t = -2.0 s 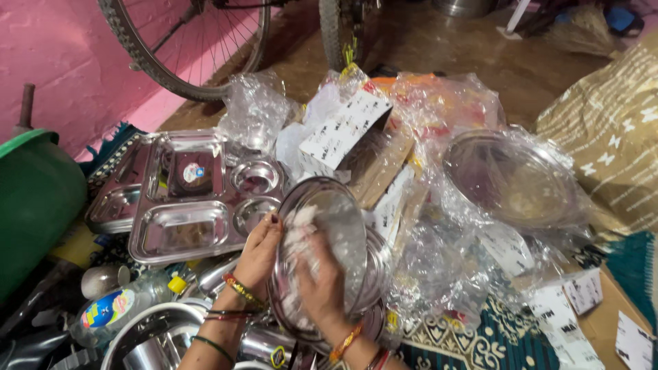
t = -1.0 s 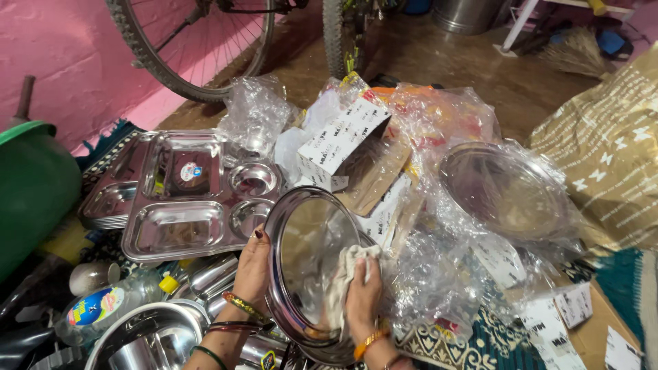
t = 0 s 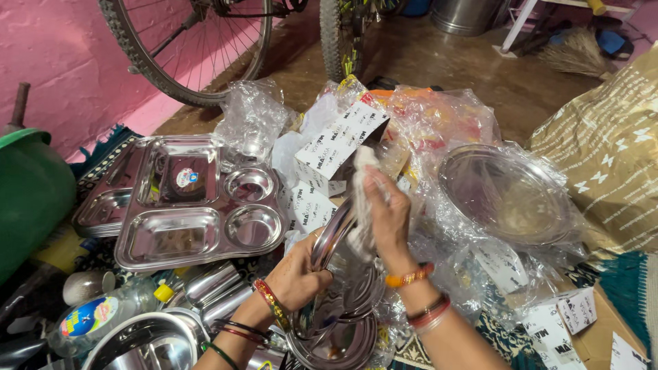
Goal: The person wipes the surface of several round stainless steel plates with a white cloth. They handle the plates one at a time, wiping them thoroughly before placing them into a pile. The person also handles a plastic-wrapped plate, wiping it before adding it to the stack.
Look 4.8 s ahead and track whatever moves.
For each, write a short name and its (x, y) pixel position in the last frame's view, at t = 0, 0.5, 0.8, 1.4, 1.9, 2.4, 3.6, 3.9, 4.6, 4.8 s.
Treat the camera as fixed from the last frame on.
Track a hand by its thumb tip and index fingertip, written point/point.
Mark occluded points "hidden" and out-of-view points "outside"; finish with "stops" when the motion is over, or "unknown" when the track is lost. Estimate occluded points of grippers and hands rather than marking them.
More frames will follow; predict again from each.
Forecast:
round stainless steel plate: (339, 259) (348, 255) (353, 256) (340, 258) (348, 253) (344, 259) (348, 252) (344, 252) (324, 253) (315, 247)
white cloth: (361, 200) (370, 211) (396, 234) (368, 204) (293, 231) (390, 237) (295, 232) (393, 215) (356, 187) (364, 241)
left hand: (326, 278)/(339, 235) (326, 282)/(332, 248) (338, 301)/(346, 269) (324, 294)/(330, 273) (316, 275)/(333, 257) (324, 297)/(337, 261) (313, 292)/(313, 280) (316, 295)/(325, 270) (302, 296)/(311, 271) (277, 286)/(280, 264)
right hand: (366, 185)/(360, 184) (378, 181)/(373, 183) (404, 183)/(395, 184) (378, 172)/(371, 183) (287, 248)/(298, 224) (396, 180)/(391, 188) (282, 245)/(292, 223) (403, 172)/(394, 177) (366, 148)/(362, 149) (387, 204)/(382, 198)

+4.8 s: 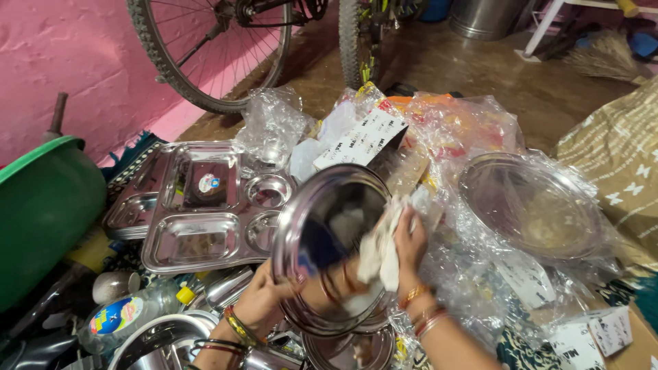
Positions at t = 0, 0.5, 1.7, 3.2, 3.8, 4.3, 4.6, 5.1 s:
round stainless steel plate: (334, 250) (334, 235) (367, 288) (348, 251) (328, 252) (356, 245) (325, 228) (339, 221)
white cloth: (383, 245) (307, 250) (356, 249) (344, 292) (411, 224) (322, 223) (401, 275) (349, 289)
left hand: (297, 287)/(299, 265) (258, 250)/(299, 244) (284, 270)/(296, 268) (266, 241)/(303, 238) (243, 241)/(277, 234) (278, 222)/(310, 213) (251, 220)/(283, 212) (267, 214)/(297, 209)
right hand: (408, 208)/(402, 201) (297, 238)/(305, 207) (361, 267)/(353, 246) (367, 319)/(342, 324) (420, 177)/(397, 181) (340, 257)/(328, 241) (410, 266)/(406, 264) (374, 325)/(352, 310)

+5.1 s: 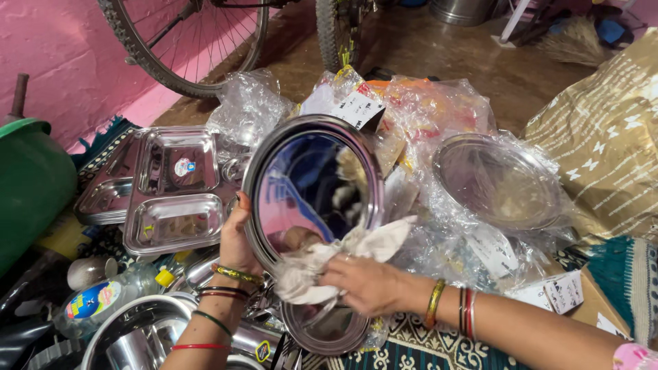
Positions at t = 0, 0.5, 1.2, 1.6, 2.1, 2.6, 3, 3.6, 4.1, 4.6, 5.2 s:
round stainless steel plate: (313, 199) (319, 222) (305, 211) (334, 227) (342, 233) (317, 223) (316, 229) (318, 229) (320, 232) (324, 244) (327, 245)
white cloth: (324, 265) (324, 230) (360, 212) (322, 242) (302, 189) (354, 168) (320, 228) (310, 245) (313, 237) (292, 272) (316, 198)
left hand: (240, 194)/(271, 189) (240, 206)/(275, 198) (230, 200)/(261, 190) (256, 215)/(287, 210) (269, 217)/(291, 213) (233, 211)/(268, 204) (235, 221)/(271, 217) (229, 219)/(267, 214) (233, 224)/(270, 218) (243, 224)/(282, 227) (242, 226)/(277, 224)
right hand: (348, 297)/(327, 284) (344, 195)/(346, 166) (358, 195)/(355, 171) (312, 227)/(298, 200) (306, 204)/(303, 179) (360, 194)/(354, 177) (337, 234)/(320, 226) (345, 247)/(315, 237) (337, 248)/(322, 241) (317, 284)/(295, 282) (325, 227)/(304, 211)

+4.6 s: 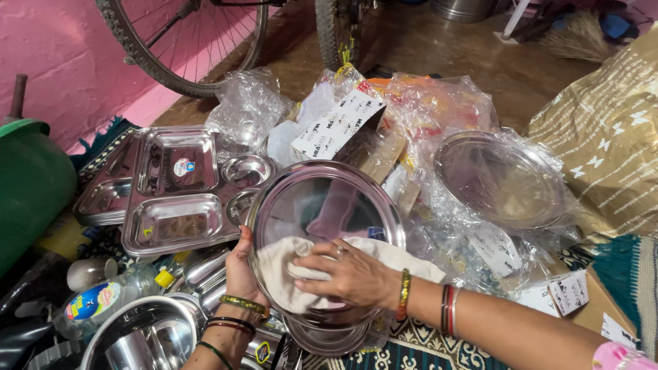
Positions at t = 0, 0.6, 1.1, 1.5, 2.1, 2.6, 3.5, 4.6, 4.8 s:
round stainless steel plate: (325, 244) (329, 245) (330, 247) (316, 229) (316, 231) (309, 242) (338, 249) (337, 251) (350, 264)
white cloth: (293, 272) (316, 197) (321, 182) (317, 291) (372, 239) (347, 209) (271, 210) (355, 227) (284, 236)
left hand: (243, 224)/(283, 227) (242, 226)/(278, 224) (243, 230)/(277, 225) (233, 220)/(267, 216) (235, 216)/(268, 207) (226, 232)/(255, 221) (267, 238)/(284, 228) (297, 244)/(303, 223) (305, 280)/(323, 247)
right hand: (319, 285)/(296, 283) (326, 226)/(304, 211) (322, 204)/(308, 188) (343, 309)/(331, 307) (369, 205)/(365, 188) (355, 184)/(346, 167) (299, 261)/(289, 244) (350, 170)/(349, 158) (309, 237)/(290, 213)

